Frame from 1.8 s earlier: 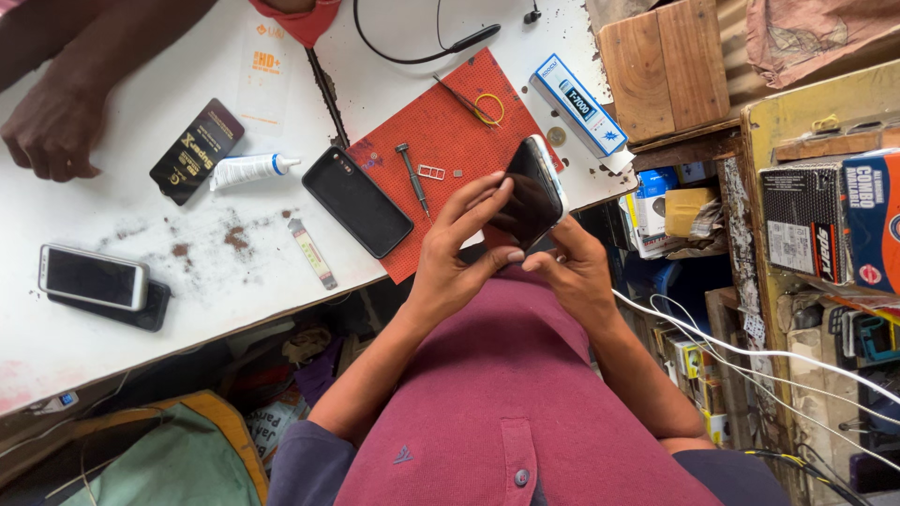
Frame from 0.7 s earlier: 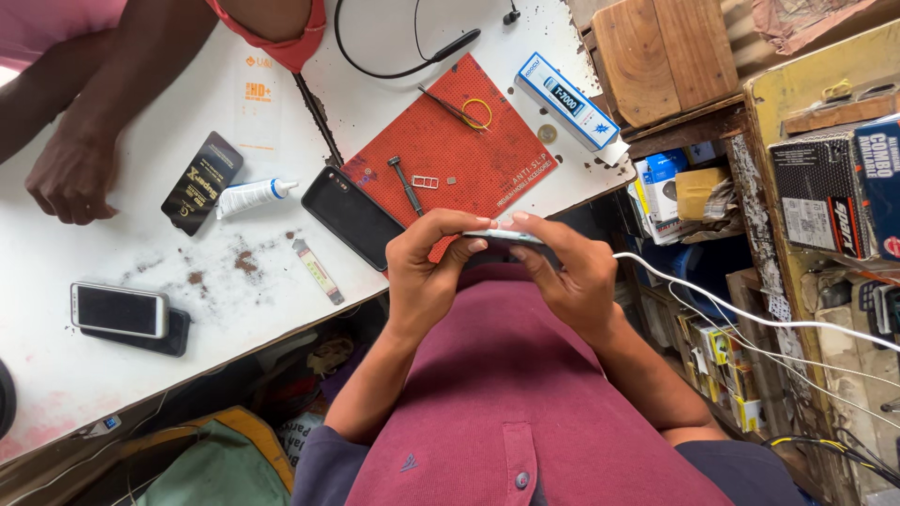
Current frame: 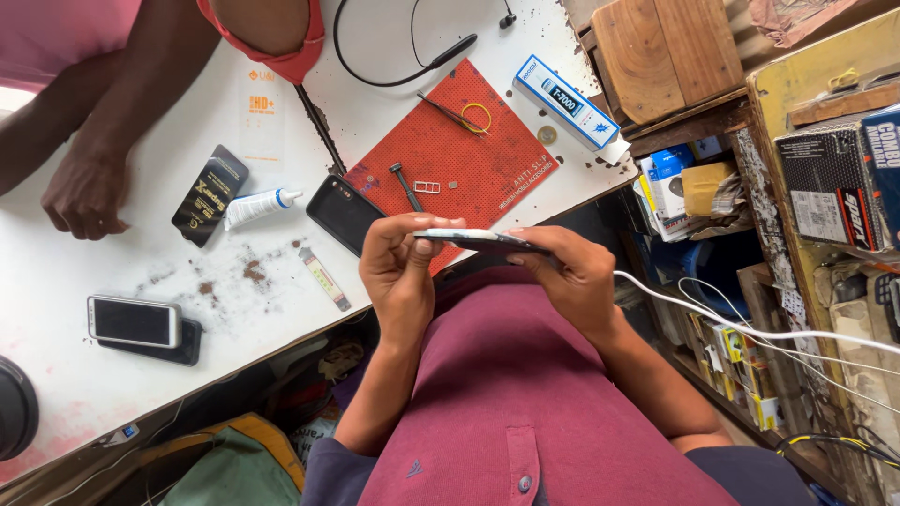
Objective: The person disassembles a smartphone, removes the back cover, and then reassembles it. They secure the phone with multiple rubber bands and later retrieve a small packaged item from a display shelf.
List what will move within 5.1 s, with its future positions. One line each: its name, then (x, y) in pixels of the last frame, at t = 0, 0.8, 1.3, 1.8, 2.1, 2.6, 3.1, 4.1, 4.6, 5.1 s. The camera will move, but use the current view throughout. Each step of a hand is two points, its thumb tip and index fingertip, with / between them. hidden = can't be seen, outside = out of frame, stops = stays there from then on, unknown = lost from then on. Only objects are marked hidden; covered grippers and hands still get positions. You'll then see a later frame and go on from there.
smartphone with light blue back: (481, 240) (496, 255) (499, 265) (487, 263) (488, 264) (501, 268) (493, 254) (472, 252) (461, 249) (452, 251)
left hand: (430, 236)/(423, 218) (435, 254)/(432, 246) (469, 295)/(457, 269) (480, 283)/(489, 270) (478, 281)/(470, 272) (473, 279)/(458, 271) (516, 303)/(510, 279) (494, 275)/(491, 263) (497, 274)/(496, 259) (496, 265)/(503, 256)
right hand: (513, 254)/(516, 231) (550, 263)/(554, 238) (557, 261)/(565, 254) (548, 273)/(558, 262) (543, 262)/(554, 247) (542, 273)/(555, 248) (525, 279)/(536, 266) (564, 268)/(588, 241) (531, 284)/(527, 266) (551, 288)/(523, 264)

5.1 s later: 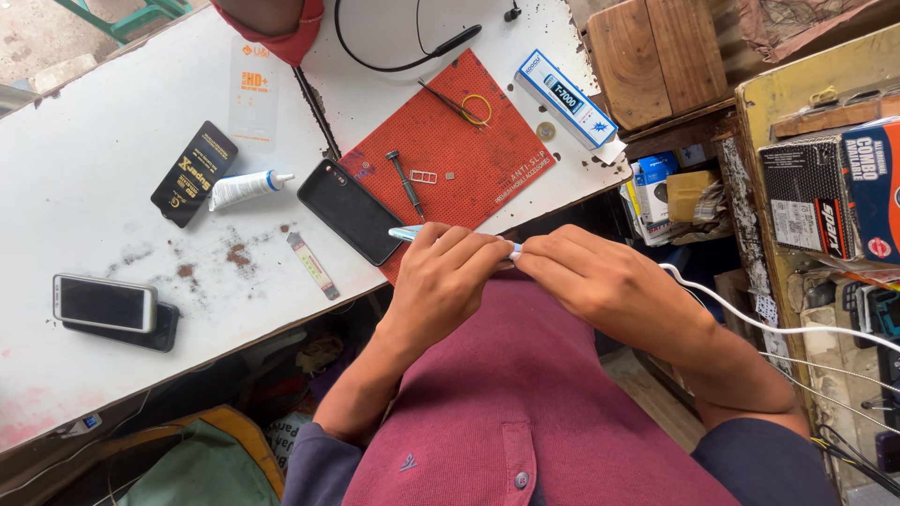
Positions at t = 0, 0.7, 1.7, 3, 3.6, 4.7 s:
smartphone with light blue back: (453, 242) (453, 291) (453, 278) (451, 275) (441, 312) (442, 243)
white charging cable: (745, 320) (735, 345) (749, 328) (744, 322) (752, 335) (739, 327)
left hand: (496, 258)/(504, 248) (503, 290)/(501, 283) (495, 265)/(484, 204) (507, 274)/(510, 210) (512, 320)/(504, 249) (398, 231)/(392, 214)
right hand: (552, 282)/(525, 256) (537, 298)/(515, 281) (529, 252)/(512, 231) (516, 275)/(512, 254) (540, 302)/(539, 287) (493, 265)/(486, 245)

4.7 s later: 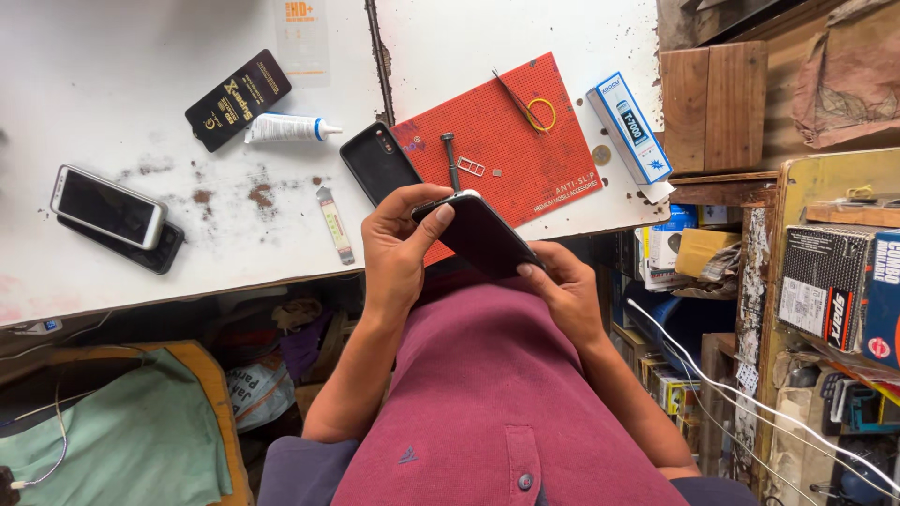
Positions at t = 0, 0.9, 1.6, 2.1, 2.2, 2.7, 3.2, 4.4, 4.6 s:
smartphone with light blue back: (481, 235) (498, 328) (497, 317) (497, 315) (491, 313) (382, 249) (360, 248) (408, 238) (419, 238)
SIM card tray: (471, 166) (471, 166) (471, 166) (471, 166) (471, 166) (471, 166) (469, 165) (432, 235) (443, 244)
tiny SIM card: (496, 173) (496, 173) (496, 173) (496, 173) (496, 173) hidden hidden (466, 235) (453, 240)
left hand: (447, 212)/(445, 193) (478, 340)/(485, 316) (456, 321)/(466, 303) (463, 316)/(463, 297) (469, 332)/(475, 298) (380, 256)/(373, 239) (362, 251)/(353, 218) (423, 245)/(427, 248) (434, 253)/(433, 251)
right hand: (521, 269)/(519, 248) (516, 334)/(515, 318) (534, 322)/(527, 300) (564, 313)/(566, 290) (547, 307)/(546, 286) (498, 179)/(503, 176) (489, 166)/(486, 162) (469, 244)/(472, 232) (465, 249)/(461, 244)

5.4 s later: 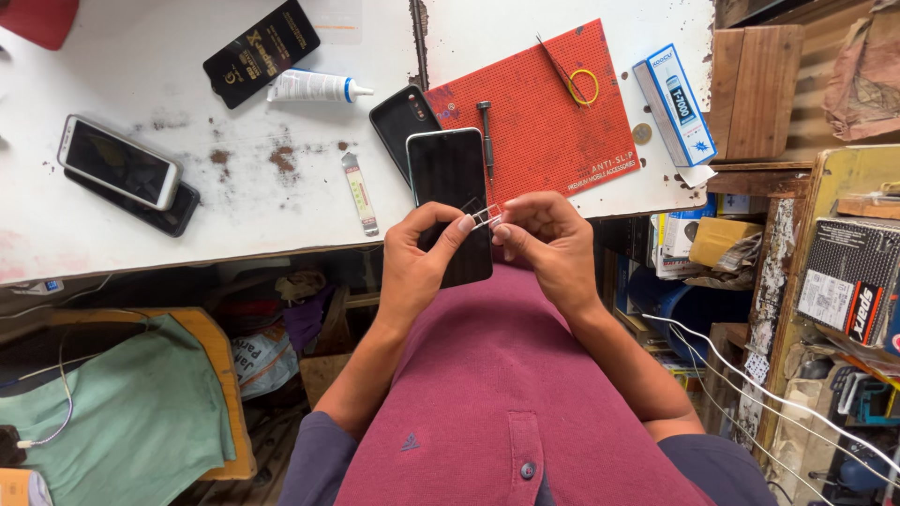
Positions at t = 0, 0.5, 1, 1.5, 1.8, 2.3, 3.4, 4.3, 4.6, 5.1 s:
smartphone with light blue back: (450, 205) (466, 202) (475, 205) (486, 228) (486, 262) (492, 286) (499, 282) (520, 277) (552, 278) (574, 279)
SIM card tray: (485, 215) (500, 214) (504, 226) hidden hidden hidden hidden hidden hidden hidden
left hand: (469, 221)/(468, 225) (488, 224)/(484, 224) (491, 230)/(486, 226) (495, 254)/(495, 235) (486, 283)/(495, 235) (491, 302)/(493, 278) (498, 285)/(502, 261) (513, 280)/(516, 261) (539, 283)/(553, 257) (562, 259)/(571, 243)
right hand: (504, 229)/(510, 209) (509, 219)/(513, 206) (507, 235)/(501, 203) (522, 257)/(499, 239) (567, 222)/(570, 197) (520, 265)/(515, 239) (533, 285)/(527, 264) (542, 284)/(539, 264) (564, 284)/(561, 269) (604, 288)/(599, 272)

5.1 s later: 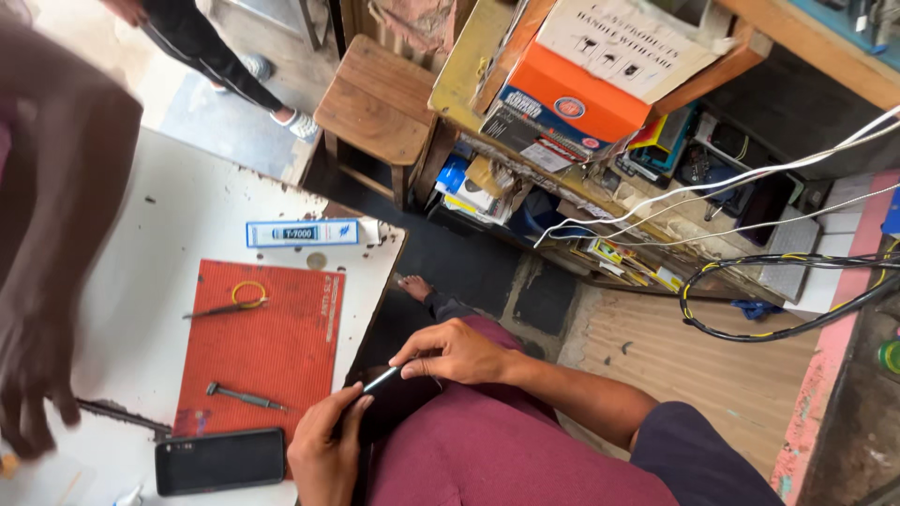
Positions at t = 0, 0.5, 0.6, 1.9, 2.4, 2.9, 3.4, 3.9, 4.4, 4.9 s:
smartphone with light blue back: (387, 398) (385, 373) (377, 367) (357, 403) (362, 397) (482, 295) (629, 193) (610, 202) (403, 281) (293, 406)
white printed cardboard box: (633, 39) (633, 39) (633, 39) (624, 51) (622, 50) (611, 53) (620, 48) (608, 42) stops
bunch of yellow rubber bands: hidden hidden hidden hidden hidden (622, 2) (653, 14) (661, 4) (665, 12) (630, 10)
left hand: (364, 399)/(354, 385) (362, 368)/(360, 348) (359, 363)/(361, 348) (330, 397)/(331, 383) (335, 394)/(335, 381) (458, 290)/(460, 277) (611, 179)/(622, 166) (595, 190)/(598, 177) (376, 278)/(383, 265) (267, 416)/(276, 395)
right hand: (408, 376)/(398, 366) (426, 296)/(413, 279) (547, 117)/(556, 82) (618, 8)/(628, 37) (577, 30)/(628, 52) (630, 14)/(629, 3) (736, 19)/(667, 30) (676, 30)/(666, 16) (673, 14)/(682, 0) (642, 55)/(643, 53)

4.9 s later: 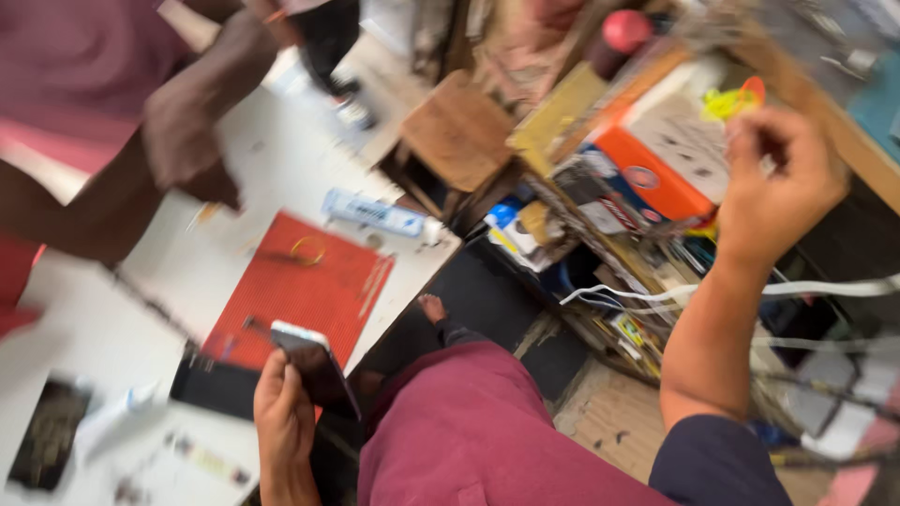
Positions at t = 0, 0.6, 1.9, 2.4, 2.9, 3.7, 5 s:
smartphone with light blue back: (316, 370) (249, 463) (293, 393) (214, 397) (116, 402) (160, 382) (315, 356)
bunch of yellow rubber bands: (728, 104) (258, 357) stops
single yellow rubber band: hidden hidden (368, 325) (255, 390) (265, 379) (225, 364) (333, 349)
left hand: (291, 370)/(305, 354) (221, 474)/(225, 446) (288, 398)/(287, 388) (188, 414)/(173, 396) (86, 419)/(86, 389) (131, 412)/(112, 387) (313, 364)/(298, 343)
right hand: (728, 144)/(730, 142) (311, 306)/(294, 299) (372, 315)/(357, 292) (314, 402)/(311, 360) (372, 350)/(357, 329) (310, 346)/(289, 268) (342, 337)/(317, 285)

